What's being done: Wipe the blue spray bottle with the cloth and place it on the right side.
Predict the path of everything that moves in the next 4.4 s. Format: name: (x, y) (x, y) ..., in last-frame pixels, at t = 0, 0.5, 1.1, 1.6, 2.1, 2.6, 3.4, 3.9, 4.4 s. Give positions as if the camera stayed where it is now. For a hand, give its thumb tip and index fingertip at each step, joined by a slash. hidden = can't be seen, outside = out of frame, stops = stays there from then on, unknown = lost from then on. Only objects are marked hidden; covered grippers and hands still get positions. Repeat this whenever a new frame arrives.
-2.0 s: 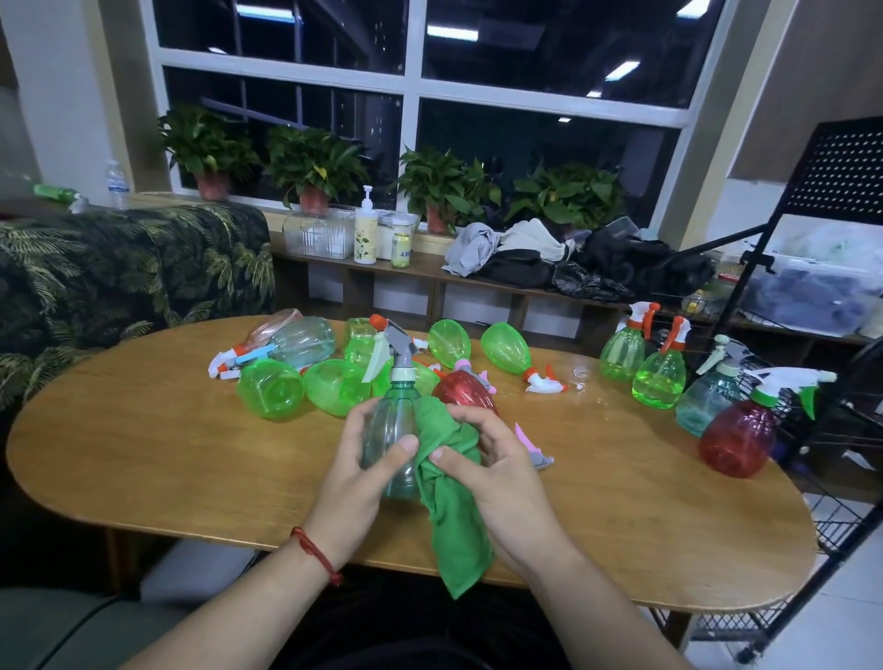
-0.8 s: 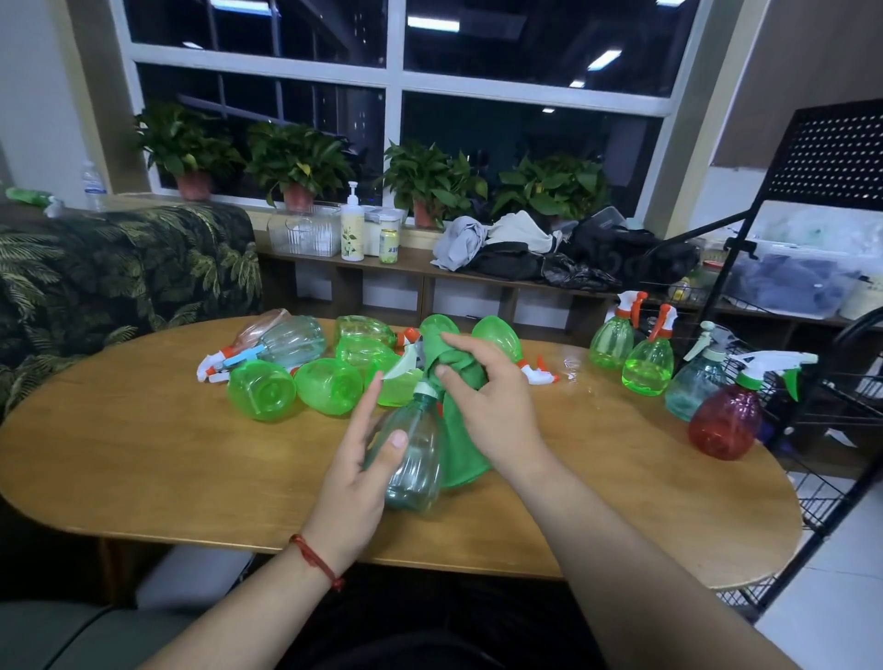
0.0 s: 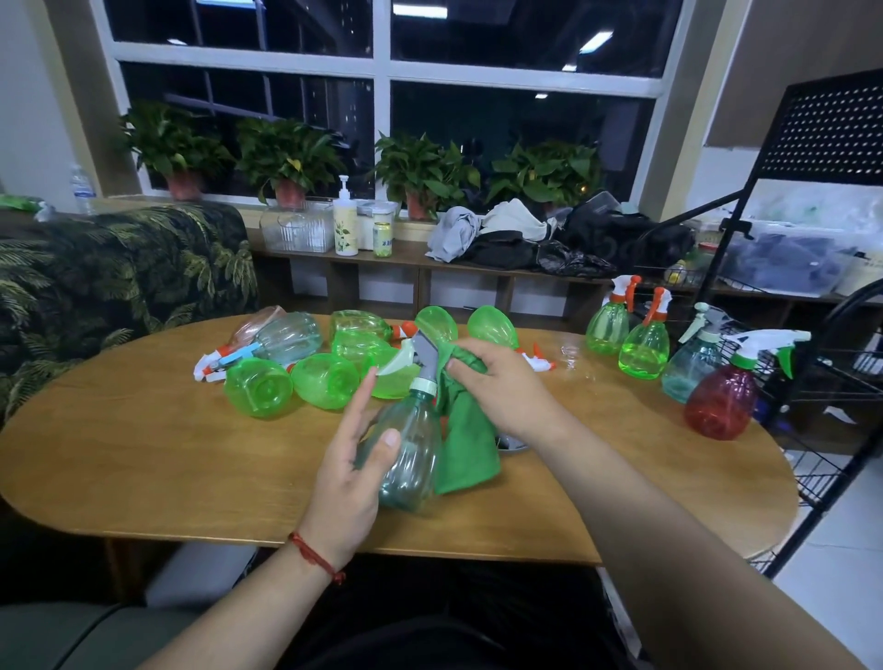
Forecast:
translucent blue spray bottle: (407, 445) (466, 397) (710, 401) (761, 433) (768, 433) stops
green cloth: (465, 428) (520, 471) (770, 490) (804, 518) (744, 472) (537, 442) (515, 405) (519, 398) (491, 399)
left hand: (399, 434)/(376, 372) (469, 394)/(451, 350) (727, 415)/(682, 383) (769, 448)/(752, 427) (711, 412)/(713, 426) (525, 365)/(520, 376) (446, 376)/(459, 361) (481, 349)/(485, 361) (473, 338)/(500, 336)
right hand: (449, 363)/(440, 353) (521, 396)/(507, 390) (780, 417)/(776, 400) (813, 459)/(809, 440) (727, 436)/(751, 407) (534, 438)/(560, 370) (535, 337)/(520, 342) (535, 349)/(520, 342) (511, 373)/(507, 339)

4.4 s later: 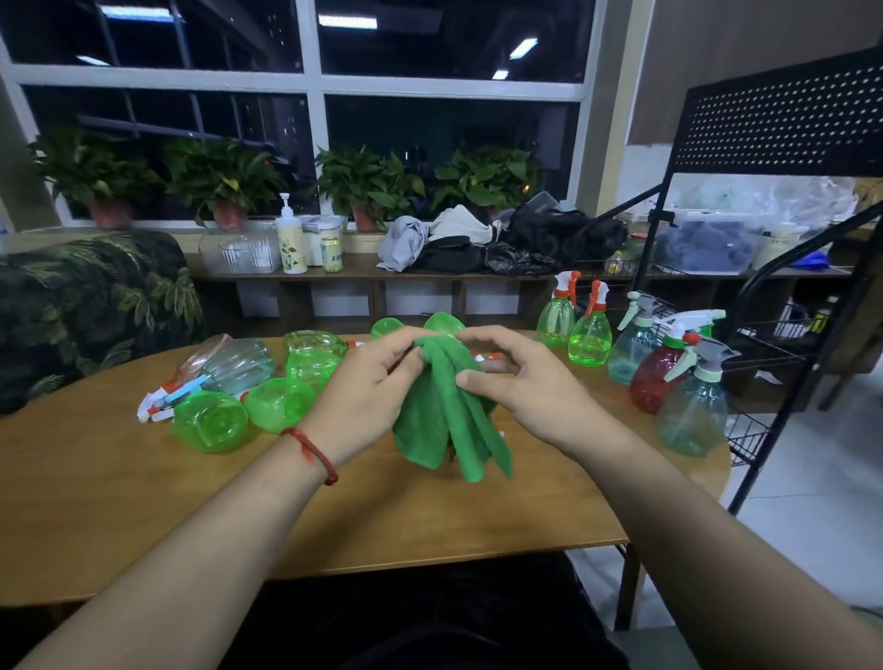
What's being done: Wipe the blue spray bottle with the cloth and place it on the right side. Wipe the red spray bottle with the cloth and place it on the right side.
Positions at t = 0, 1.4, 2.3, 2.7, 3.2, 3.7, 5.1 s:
green cloth: (444, 406) (464, 404) (556, 416) (545, 422) (517, 431) (463, 428) (450, 431)
red spray bottle with pink trigger: hidden hidden (423, 404) (419, 404) (400, 386) (417, 415) (406, 430)
left hand: (422, 349)/(447, 345) (438, 374)/(445, 358) (402, 408)/(408, 381) (400, 425)/(416, 364) (419, 415)/(374, 377) (445, 468)/(402, 394) (432, 475)/(398, 389)
right hand: (461, 379)/(454, 347) (494, 368)/(502, 365) (560, 388)/(548, 384) (539, 412)/(535, 399) (510, 416)/(515, 395) (460, 410)/(455, 377) (448, 421)/(435, 385)

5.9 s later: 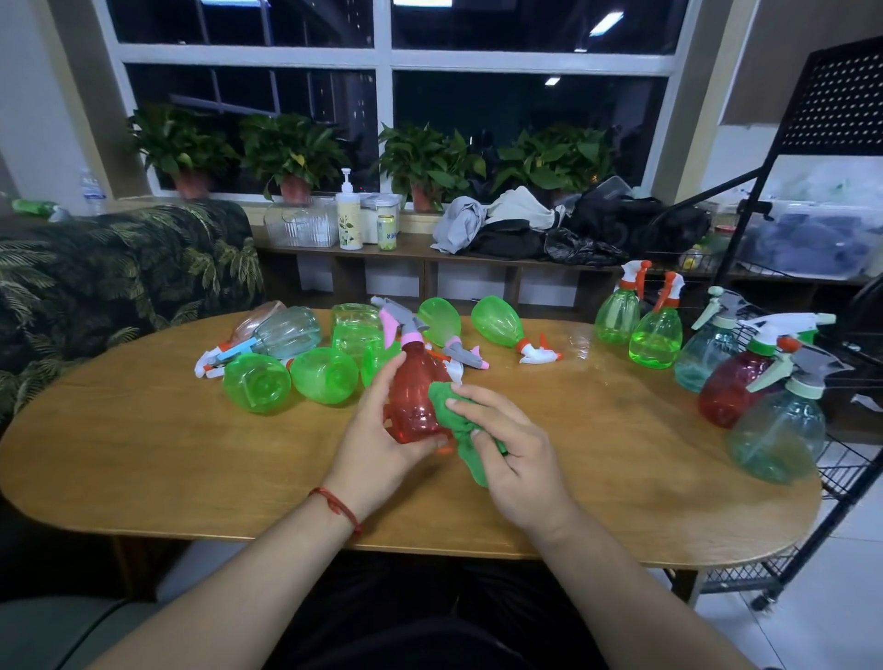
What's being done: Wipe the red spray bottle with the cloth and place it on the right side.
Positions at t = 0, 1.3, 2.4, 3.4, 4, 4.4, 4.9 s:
green cloth: (458, 426) (458, 423) (493, 435) (500, 437) (465, 425) (503, 433) (496, 438)
red spray bottle with pink trigger: (415, 392) (416, 395) (442, 407) (453, 417) (420, 405) (456, 421) (446, 415)
left hand: (455, 445)/(414, 356) (458, 441)/(408, 358) (470, 464)/(433, 372) (477, 476)/(445, 382) (462, 452)/(423, 368) (473, 480)/(445, 381) (474, 471)/(438, 370)
right hand: (484, 427)/(452, 400) (477, 425)/(450, 392) (490, 407)/(479, 371) (497, 406)/(485, 373) (476, 428)/(457, 397) (500, 399)/(484, 370) (491, 410)/(479, 374)

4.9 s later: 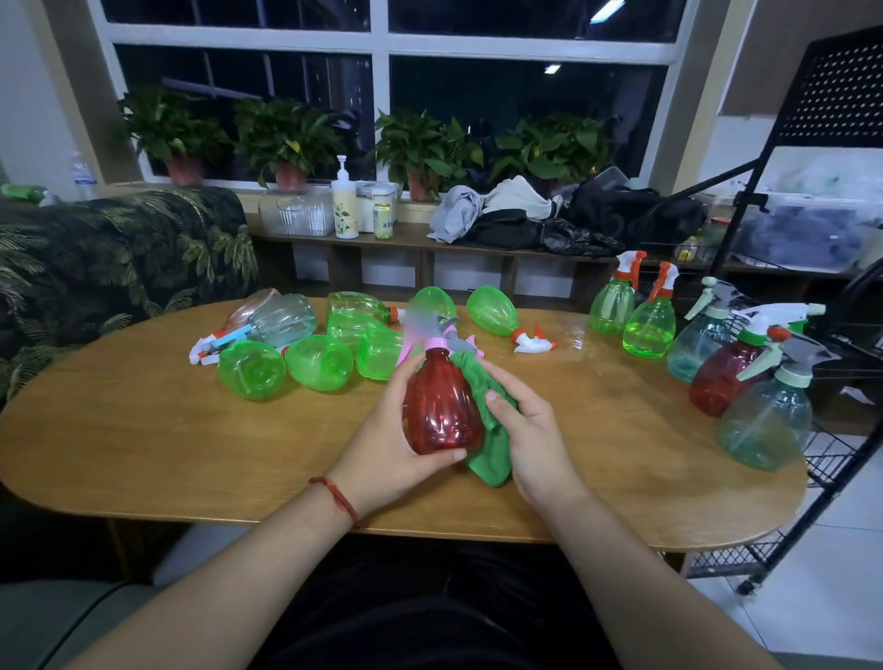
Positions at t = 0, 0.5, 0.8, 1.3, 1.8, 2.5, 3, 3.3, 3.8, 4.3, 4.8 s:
green cloth: (490, 424) (470, 419) (502, 424) (476, 419) (483, 418) (480, 420) (473, 419) (500, 423) (484, 420) (495, 426) (488, 422)
red spray bottle with pink trigger: (440, 402) (422, 396) (454, 411) (426, 397) (435, 400) (433, 400) (429, 398) (453, 408) (437, 402) (449, 406) (446, 408)
left hand: (467, 457)/(432, 357) (461, 444)/(419, 352) (471, 474)/(447, 367) (464, 442)/(421, 357) (462, 446)/(426, 363) (466, 450)/(426, 361) (463, 450)/(427, 360) (464, 460)/(444, 370) (469, 452)/(434, 358) stops

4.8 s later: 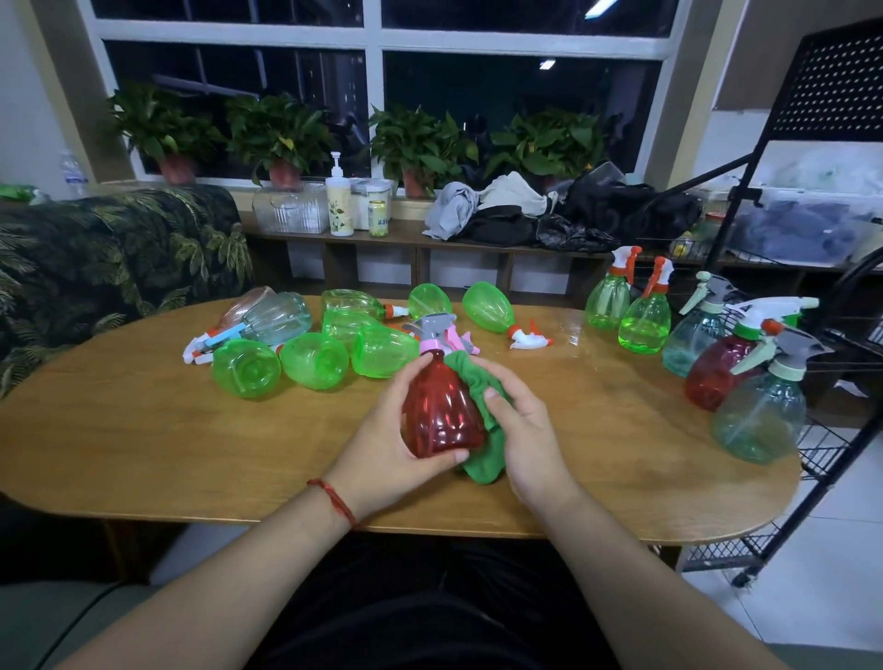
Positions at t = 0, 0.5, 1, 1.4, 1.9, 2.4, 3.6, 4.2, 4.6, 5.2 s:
green cloth: (484, 419) (477, 423) (492, 422) (464, 421) (491, 440) (496, 453) (499, 451) (473, 430) (482, 428) (477, 407)
red spray bottle with pink trigger: (441, 405) (432, 395) (450, 410) (418, 396) (444, 405) (453, 413) (458, 398) (423, 389) (435, 395) (431, 377)
left hand: (468, 457)/(433, 356) (459, 439)/(422, 353) (474, 468)/(439, 363) (459, 436)/(411, 350) (463, 453)/(435, 361) (465, 464)/(445, 367) (457, 438)/(435, 364) (450, 416)/(419, 360) (434, 372)/(431, 359) (424, 342)/(407, 335)
right hand: (483, 394)/(467, 365) (477, 390)/(462, 359) (488, 391)/(471, 364) (470, 406)/(450, 377) (485, 387)/(459, 364) (485, 392)/(455, 381) (497, 384)/(469, 384) (473, 399)/(467, 362) (483, 392)/(473, 359) (477, 402)/(479, 352)

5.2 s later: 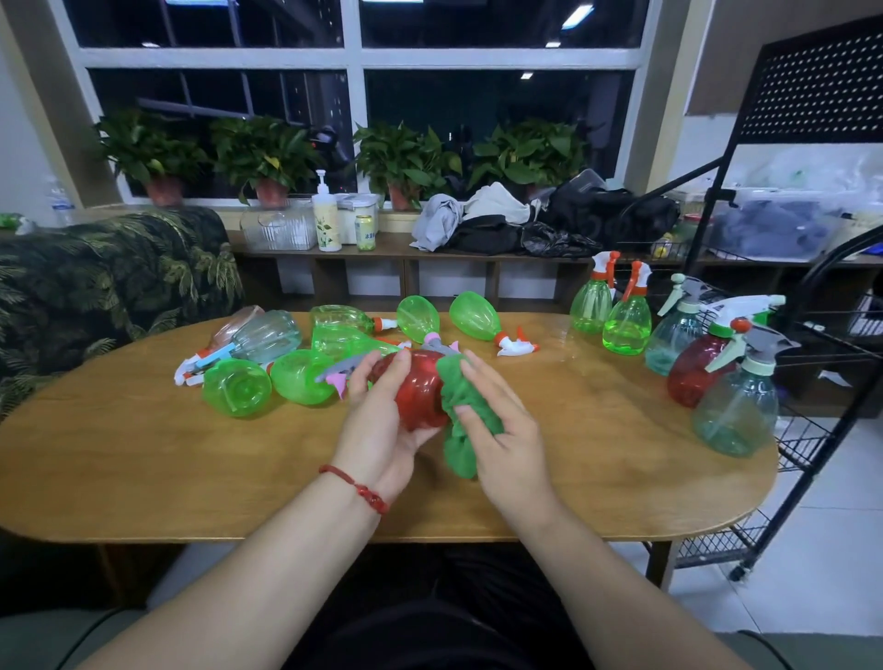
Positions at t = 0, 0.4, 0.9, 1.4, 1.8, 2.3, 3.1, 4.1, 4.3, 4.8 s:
green cloth: (462, 416) (466, 451) (474, 458) (468, 431) (430, 350) (450, 336) (474, 376) (487, 439) (497, 442) (491, 447)
red spray bottle with pink trigger: (417, 388) (424, 361) (412, 364) (417, 406) (427, 424) (427, 421) (426, 421) (432, 408) (442, 410) (425, 416)
left hand: (408, 355)/(392, 349) (452, 377)/(405, 325) (434, 378)/(398, 323) (434, 412)/(383, 354) (451, 425)/(422, 367) (438, 417)/(414, 362) (437, 424)/(412, 361) (425, 397)/(404, 356) (451, 417)/(417, 366) (452, 423)/(414, 382)
right hand: (462, 410)/(461, 362) (475, 397)/(448, 389) (473, 404)/(442, 407) (468, 394)/(461, 367) (445, 366)/(421, 345) (462, 346)/(438, 320) (470, 329)/(457, 308) (486, 396)/(468, 379) (497, 400)/(483, 380) (494, 402)/(485, 381)

